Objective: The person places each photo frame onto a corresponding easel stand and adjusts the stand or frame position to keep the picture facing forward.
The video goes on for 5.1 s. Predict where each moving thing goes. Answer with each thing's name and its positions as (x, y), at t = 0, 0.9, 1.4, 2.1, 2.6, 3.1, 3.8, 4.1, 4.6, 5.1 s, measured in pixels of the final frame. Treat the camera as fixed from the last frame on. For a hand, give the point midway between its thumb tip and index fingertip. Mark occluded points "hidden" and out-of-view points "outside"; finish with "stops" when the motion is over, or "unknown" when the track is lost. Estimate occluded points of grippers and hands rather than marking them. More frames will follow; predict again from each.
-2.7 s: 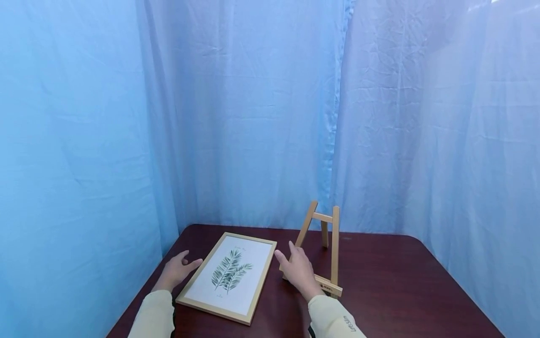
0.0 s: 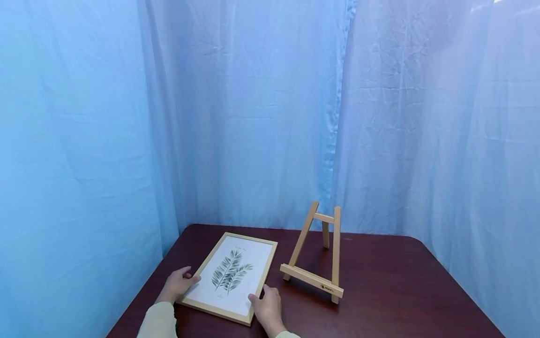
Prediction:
wooden photo frame with leaf print: (230, 274) (231, 274) (232, 275) (231, 275) (233, 271) (232, 270) (234, 258) (236, 253) (238, 242) (240, 235)
left hand: (199, 271) (200, 272) (198, 273) (200, 276) (203, 274) (203, 273) (204, 265) (206, 260) (208, 252) (211, 247)
right hand: (261, 288) (262, 290) (261, 292) (262, 294) (266, 284) (268, 282) (270, 273) (272, 267) (275, 259) (279, 254)

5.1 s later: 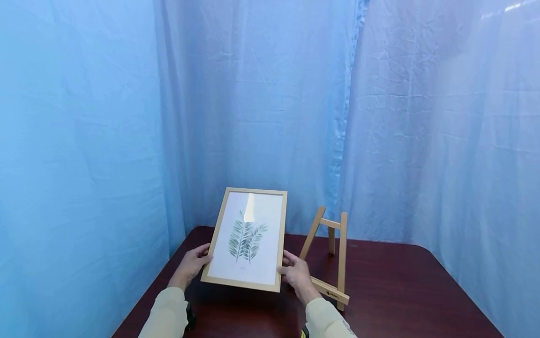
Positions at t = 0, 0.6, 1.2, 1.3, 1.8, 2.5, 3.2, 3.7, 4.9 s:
wooden photo frame with leaf print: (246, 238) (250, 230) (256, 222) (256, 222) (264, 216) (275, 211) (289, 211) (302, 211) (318, 216)
left hand: (217, 249) (220, 243) (225, 236) (225, 236) (231, 231) (242, 227) (256, 223) (266, 222) (283, 226)
right hand: (284, 257) (289, 250) (295, 245) (296, 245) (302, 241) (314, 238) (329, 240) (340, 242) (358, 250)

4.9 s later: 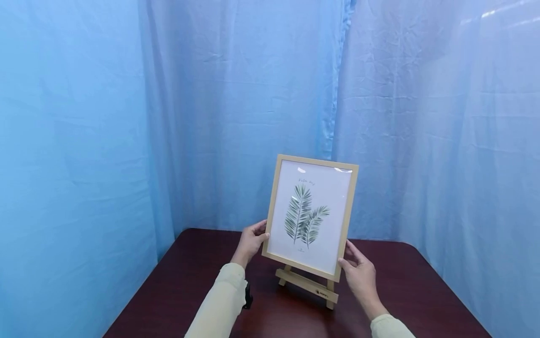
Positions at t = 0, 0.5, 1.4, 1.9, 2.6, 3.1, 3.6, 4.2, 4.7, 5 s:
wooden photo frame with leaf print: (308, 215) (308, 215) (311, 218) (312, 221) (316, 225) stops
left hand: (273, 225) (272, 225) (275, 228) (277, 229) (280, 233) stops
right hand: (347, 247) (346, 246) (349, 250) (350, 252) (353, 257) (353, 258) (352, 259) (353, 257) stops

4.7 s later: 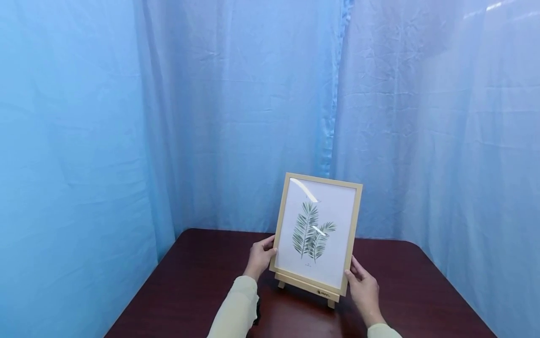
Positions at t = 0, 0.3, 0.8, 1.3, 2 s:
right hand: (354, 260) (354, 259) (351, 256) (351, 254) (349, 250)

